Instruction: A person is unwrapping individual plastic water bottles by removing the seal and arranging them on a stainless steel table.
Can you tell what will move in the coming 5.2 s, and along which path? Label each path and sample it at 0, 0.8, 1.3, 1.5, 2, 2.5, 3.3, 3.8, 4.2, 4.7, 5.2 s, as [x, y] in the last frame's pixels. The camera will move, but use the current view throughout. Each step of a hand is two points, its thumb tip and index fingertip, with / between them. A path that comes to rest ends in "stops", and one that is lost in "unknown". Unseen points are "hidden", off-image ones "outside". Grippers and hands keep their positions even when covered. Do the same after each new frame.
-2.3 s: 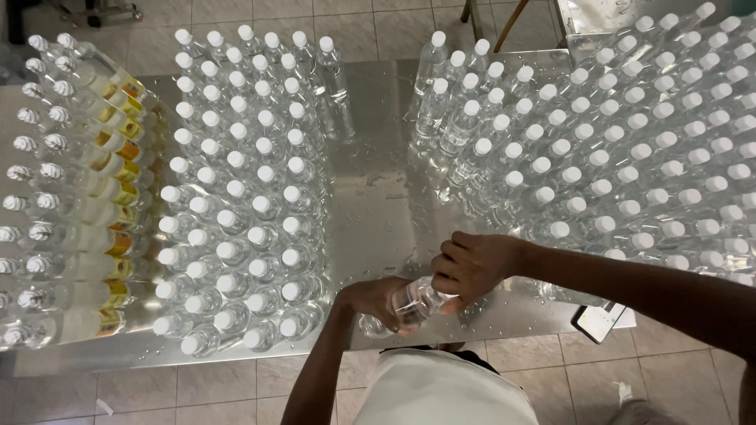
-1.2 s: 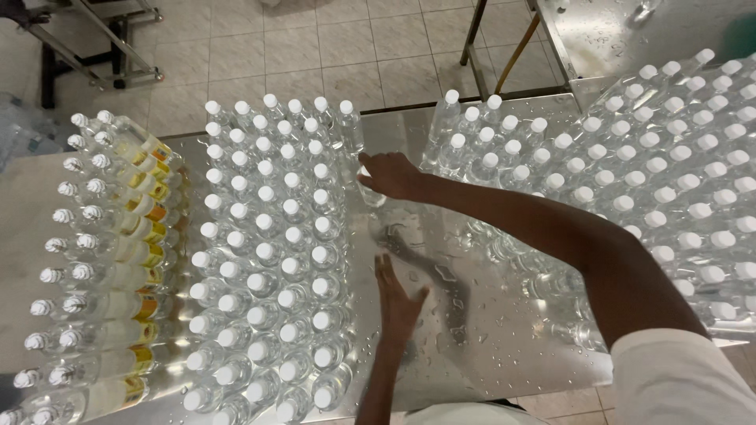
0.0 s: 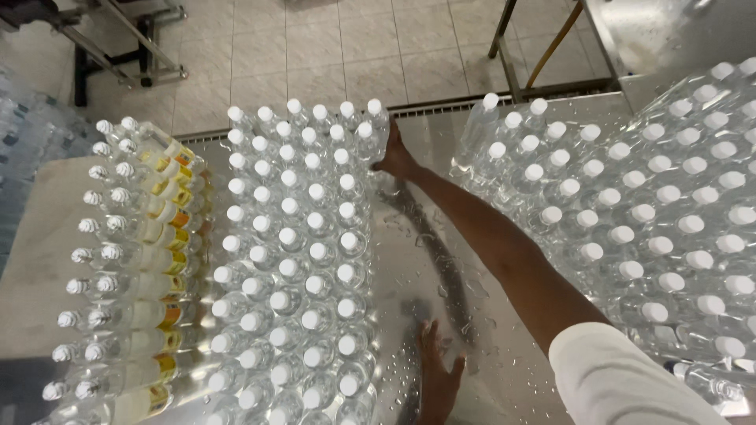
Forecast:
clear water bottle with white cap: [476, 129] [476, 134] [442, 221] [483, 287] [478, 320] [481, 325] [493, 321] [501, 338] [467, 320] [472, 325] [502, 341]
left hand: [462, 355]/[436, 321] [474, 360]/[449, 324] [464, 304]/[414, 266] [506, 318]/[453, 254] [498, 348]/[465, 310] [501, 353]/[467, 321] [522, 348]/[490, 317] [545, 353]/[500, 314] [485, 342]/[458, 316] [486, 346]/[459, 317] [540, 371]/[498, 328]
right hand: [364, 171]/[393, 115] [478, 113]/[487, 98] [467, 217]/[464, 191] [507, 291]/[501, 262] outside outside outside outside outside outside outside/[608, 385]

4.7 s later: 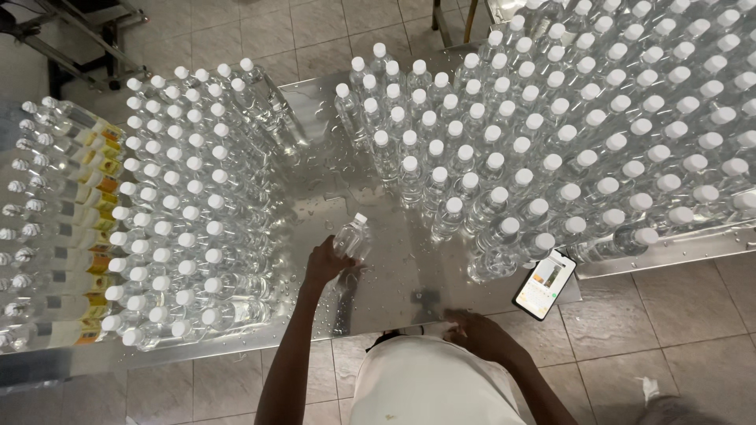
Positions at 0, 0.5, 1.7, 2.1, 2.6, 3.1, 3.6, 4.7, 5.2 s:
clear water bottle with white cap: [348, 243] [343, 239] [327, 277] [312, 276] [340, 254] [310, 201] [261, 120] [263, 134] [263, 134]
clear water bottle with white cap: [352, 119] [352, 119] [352, 119] [352, 119] [352, 119] [352, 119] [352, 119] [310, 162] [343, 235]
left hand: [355, 258]/[338, 238] [368, 259]/[338, 230] [324, 303]/[336, 263] [301, 304]/[327, 267] [330, 270]/[329, 242] [323, 212]/[286, 188] [307, 242]/[279, 226] [309, 205]/[261, 166] [356, 236]/[341, 226]
right hand: [445, 334]/[442, 314] [415, 281]/[406, 257] [347, 270]/[343, 245] [313, 269]/[317, 241] [344, 220]/[360, 232] [279, 177]/[295, 176] [237, 108]/[248, 98] [314, 154]/[311, 137] [371, 211]/[369, 188]

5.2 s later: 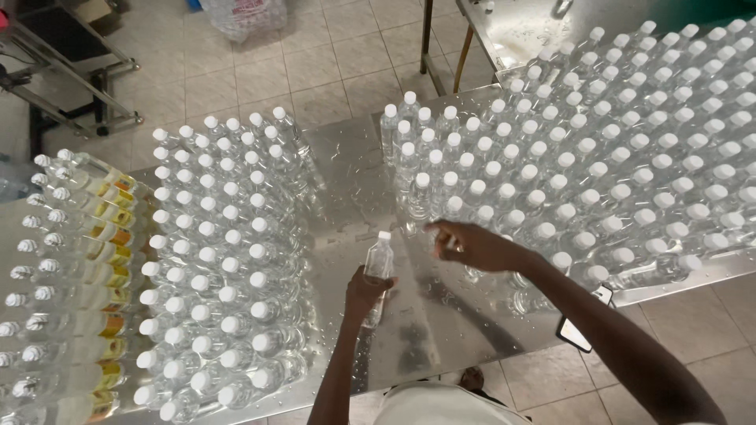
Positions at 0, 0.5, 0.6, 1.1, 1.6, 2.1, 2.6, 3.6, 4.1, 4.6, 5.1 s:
clear water bottle with white cap: [377, 276] [380, 286] [387, 288] [417, 305] [413, 313] [400, 325] [400, 308] [313, 210] [293, 194] stops
clear water bottle with white cap: [390, 137] [390, 137] [390, 137] [390, 137] [390, 137] [390, 137] [390, 137] [390, 137] [390, 137] [381, 142] [367, 234]
left hand: [396, 278]/[376, 267] [398, 297]/[377, 282] [409, 301]/[385, 282] [427, 333]/[419, 291] [421, 344]/[418, 302] [406, 352]/[416, 316] [399, 331]/[395, 299] [358, 282]/[317, 256] [365, 298]/[335, 275] [373, 298]/[348, 273] [394, 258]/[355, 215]
right hand: [434, 254]/[425, 230] [479, 339]/[465, 325] [476, 326]/[464, 309] [448, 294]/[445, 275] [447, 311]/[443, 284] [430, 311]/[433, 292] [420, 274]/[438, 293] [289, 203]/[295, 189] [293, 176]/[292, 157] [377, 131]/[378, 113] [369, 230]/[365, 207]

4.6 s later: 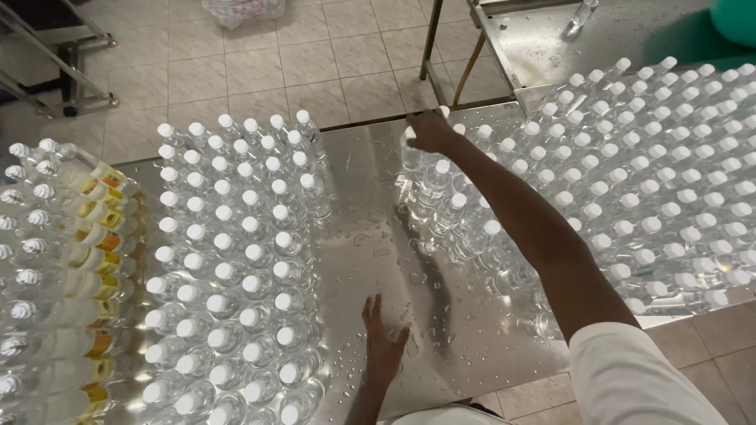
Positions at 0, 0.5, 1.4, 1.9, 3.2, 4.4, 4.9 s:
clear water bottle with white cap: [410, 157] [414, 259] [492, 328] [493, 362] [361, 268] [328, 231] [328, 231]
clear water bottle with white cap: [433, 190] [433, 190] [433, 190] [433, 190] [433, 190] [412, 239] [408, 299]
left hand: [409, 324]/[379, 294] [440, 285]/[396, 237] [500, 356]/[493, 310] [517, 397]/[517, 354] [392, 291]/[336, 267] [417, 296]/[375, 265] [432, 308]/[409, 289]
right hand: [408, 145]/[409, 127] [429, 260]/[421, 234] [526, 309]/[550, 323] [536, 352]/[538, 333] [350, 254]/[354, 241] [419, 218]/[415, 202] [460, 281]/[450, 257]

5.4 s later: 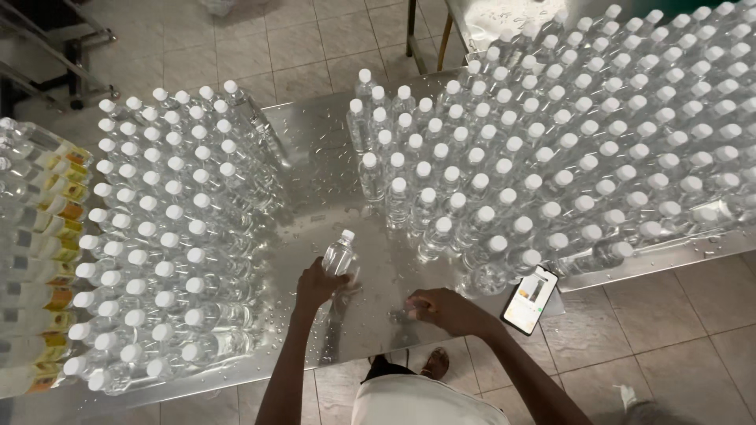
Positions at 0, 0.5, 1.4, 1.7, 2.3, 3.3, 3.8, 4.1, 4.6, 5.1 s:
clear water bottle with white cap: [335, 262] [344, 270] [319, 288] [322, 287] [338, 302] [353, 292] [264, 244] [244, 209] [247, 217] [247, 217]
clear water bottle with white cap: [371, 184] [371, 184] [371, 184] [371, 184] [371, 184] [371, 184] [371, 184] [371, 184] [372, 187] [340, 229]
left hand: [351, 276]/[328, 261] [364, 288]/[339, 273] [329, 322]/[324, 276] [327, 316]/[324, 271] [335, 331]/[345, 294] [355, 305]/[347, 274] [290, 263]/[244, 251] [294, 288]/[245, 272] [262, 270]/[234, 264] [345, 264]/[306, 218]
right hand: [412, 310]/[409, 307] [430, 327]/[419, 314] [327, 288]/[338, 258] [324, 263]/[363, 279] [359, 292]/[365, 281] [363, 258]/[387, 278] [248, 230]/[255, 218] [223, 201]/[233, 190] [372, 172]/[370, 159] [345, 224]/[342, 205]

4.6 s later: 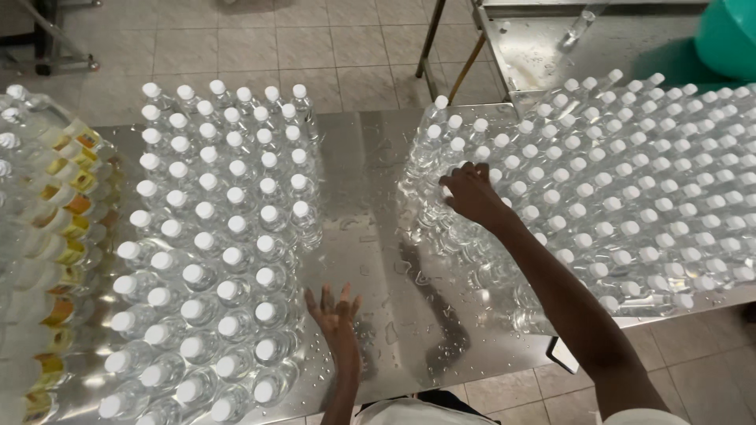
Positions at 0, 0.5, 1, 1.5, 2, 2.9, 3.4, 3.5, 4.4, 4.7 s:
clear water bottle with white cap: [438, 214] [421, 258] [392, 293] [395, 299] [407, 293] [396, 278] [376, 287] [374, 288] [380, 274] [372, 288]
left hand: [347, 297]/[304, 286] [436, 297]/[389, 243] [416, 295]/[390, 278] [423, 305]/[398, 291] [434, 301]/[412, 286] [431, 289]/[398, 260] [391, 299]/[370, 284] [391, 301]/[371, 287] [400, 298]/[369, 272] [403, 297]/[369, 279]
right hand: [444, 200]/[443, 186] [435, 255]/[428, 234] [459, 290]/[452, 269] [457, 323]/[459, 295] [460, 308]/[459, 282] [478, 300]/[482, 265] [475, 325]/[471, 302] [473, 329]/[469, 312] [489, 322]/[507, 287] [488, 322]/[501, 291]

